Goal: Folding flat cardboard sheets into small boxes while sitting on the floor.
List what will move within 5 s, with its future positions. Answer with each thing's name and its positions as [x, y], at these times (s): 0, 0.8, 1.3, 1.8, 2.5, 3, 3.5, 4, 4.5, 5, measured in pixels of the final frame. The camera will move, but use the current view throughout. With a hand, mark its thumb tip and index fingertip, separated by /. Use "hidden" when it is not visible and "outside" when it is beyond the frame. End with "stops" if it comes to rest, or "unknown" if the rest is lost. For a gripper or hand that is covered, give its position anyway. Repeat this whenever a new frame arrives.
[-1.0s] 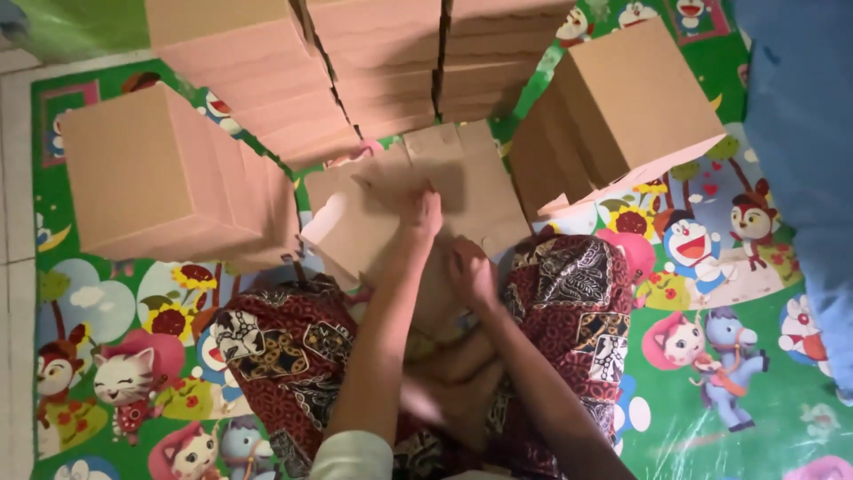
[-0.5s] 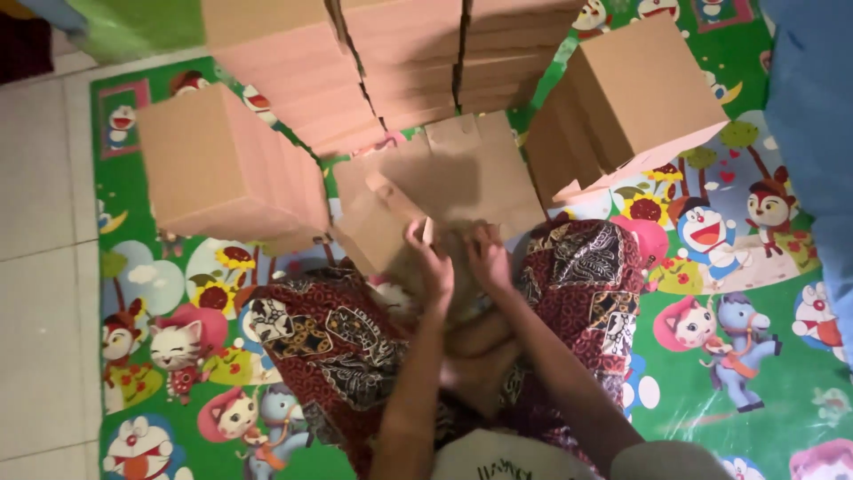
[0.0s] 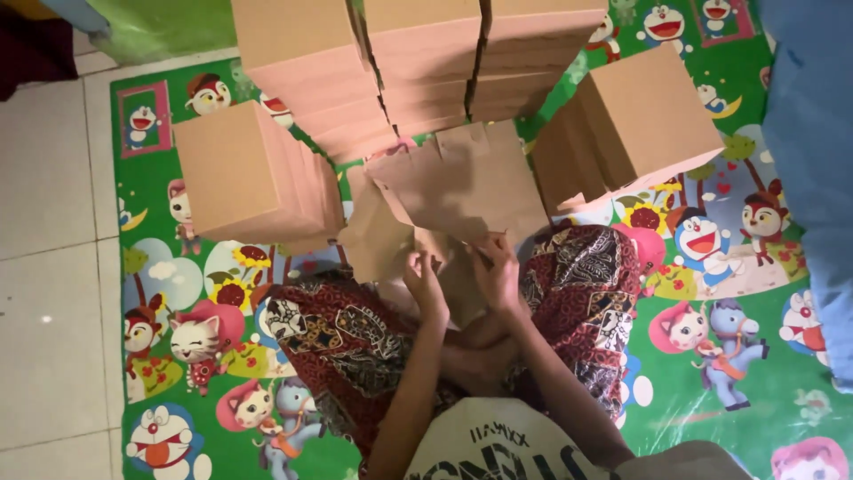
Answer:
brown cardboard box blank: [413, 259] [428, 235] [432, 231] [426, 232] [430, 231] [432, 207] [442, 197] [418, 207] [425, 226] [427, 221]
left hand: [426, 247]/[429, 254] [472, 247]/[469, 246] [473, 243]/[469, 242] [460, 242]/[458, 241] [473, 246]/[469, 239] [459, 230]/[458, 218] [426, 219]/[430, 220] [399, 221]/[398, 226] [458, 238]/[457, 232] [460, 233]/[461, 228]
right hand: [469, 249]/[473, 250] [478, 245]/[484, 240] [476, 243]/[486, 237] [479, 245]/[478, 242] [471, 252]/[479, 242] [477, 224]/[478, 218] [465, 293]/[461, 280] [455, 293]/[455, 289] [465, 240]/[470, 238] [472, 239]/[473, 230]

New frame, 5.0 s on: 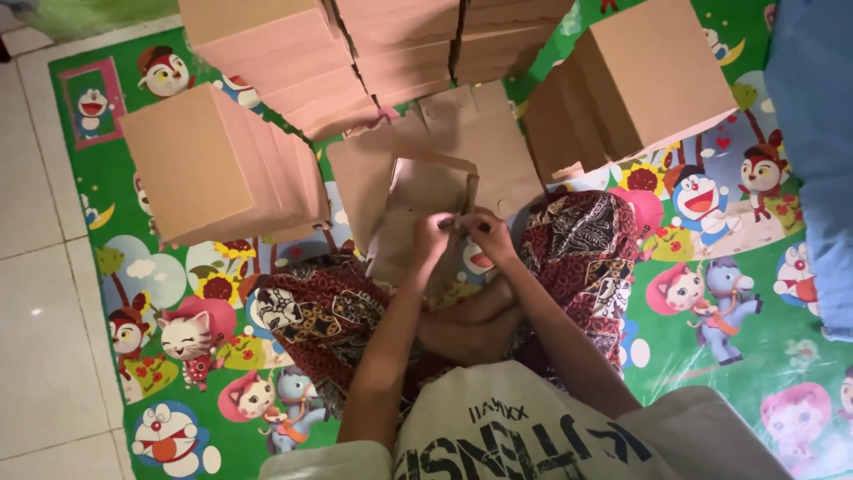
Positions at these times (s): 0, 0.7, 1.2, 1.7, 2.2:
brown cardboard box blank: [420, 211] [420, 202] [422, 182] [426, 172] [424, 181]
left hand: [455, 222]/[455, 216] [459, 213]/[458, 199] [462, 208]/[469, 191] [468, 201]/[468, 214] [449, 216]/[448, 193]
right hand: [468, 227]/[468, 217] [464, 211]/[465, 208] [482, 197]/[466, 196] [490, 235]/[477, 227] [474, 265]/[471, 247]

